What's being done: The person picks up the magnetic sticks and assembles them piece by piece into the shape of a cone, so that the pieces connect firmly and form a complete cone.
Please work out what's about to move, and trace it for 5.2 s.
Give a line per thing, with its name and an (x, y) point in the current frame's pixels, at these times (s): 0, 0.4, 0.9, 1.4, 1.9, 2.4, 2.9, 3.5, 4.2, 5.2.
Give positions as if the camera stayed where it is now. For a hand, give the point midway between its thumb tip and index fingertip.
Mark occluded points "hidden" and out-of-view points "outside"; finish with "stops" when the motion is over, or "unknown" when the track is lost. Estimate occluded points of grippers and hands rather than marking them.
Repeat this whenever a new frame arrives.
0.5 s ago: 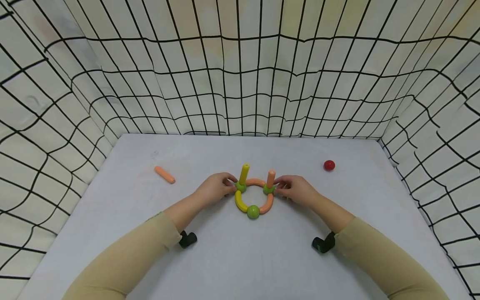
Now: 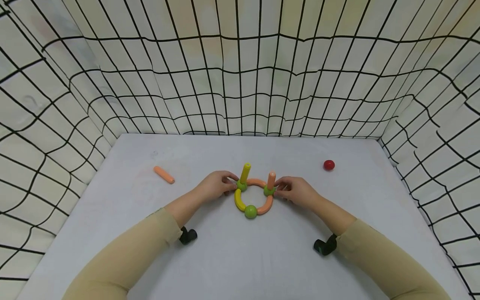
straight orange magnetic stick: (164, 175) (164, 175) (164, 175) (164, 175) (164, 175) (164, 175) (166, 178) (169, 179) (179, 177) (217, 188)
left hand: (229, 183) (230, 182) (229, 180) (209, 172) (178, 172) (164, 176) (164, 178) (168, 181) (178, 177) (213, 185)

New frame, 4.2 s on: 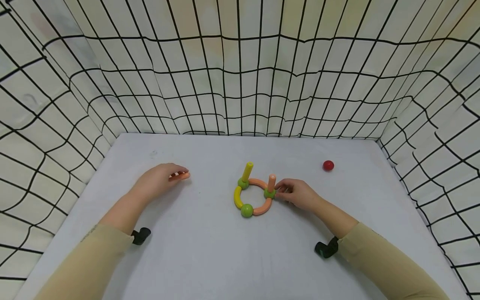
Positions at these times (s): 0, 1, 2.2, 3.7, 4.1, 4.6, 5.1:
straight orange magnetic stick: (179, 177) (217, 188) (247, 195) stops
left hand: (178, 176) (213, 185) (241, 189) (239, 188) (238, 187) (234, 177) (232, 171)
right hand: (265, 193) (266, 193) (266, 192) (266, 193) (270, 189) (290, 175) (310, 165)

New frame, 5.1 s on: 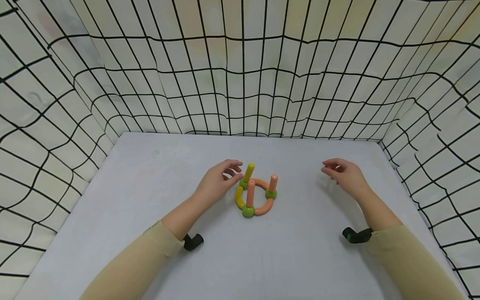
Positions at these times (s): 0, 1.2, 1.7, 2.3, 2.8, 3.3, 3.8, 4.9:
red magnetic ball: hidden (330, 167) (330, 167) (315, 161) (284, 159) (262, 162) (255, 165) (254, 165)
left hand: (234, 171) (243, 167) stops
right hand: (312, 166) (320, 166) (320, 166) (305, 161) (275, 159) (252, 164) (245, 166) (248, 166)

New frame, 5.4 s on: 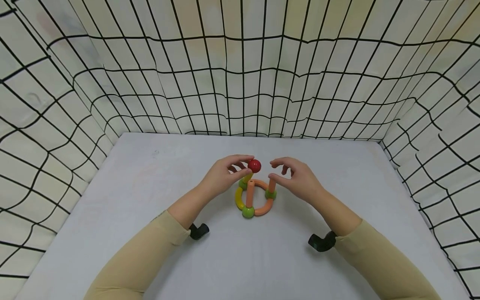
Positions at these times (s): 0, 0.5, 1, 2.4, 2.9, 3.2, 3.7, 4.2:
left hand: (244, 165) (245, 166) (246, 167) (249, 169) (248, 169) (247, 170) (242, 175) (241, 184)

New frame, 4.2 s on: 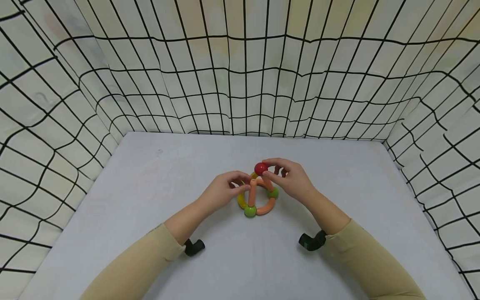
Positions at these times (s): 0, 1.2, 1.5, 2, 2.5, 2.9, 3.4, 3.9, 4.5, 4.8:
left hand: (243, 183) (246, 188) (246, 188) (242, 186) (235, 183) (234, 181) (236, 182) (239, 181) (230, 189) (231, 204)
right hand: (253, 169) (251, 174) (251, 175) (252, 174) (257, 173) (264, 184) (262, 192) (263, 197) stops

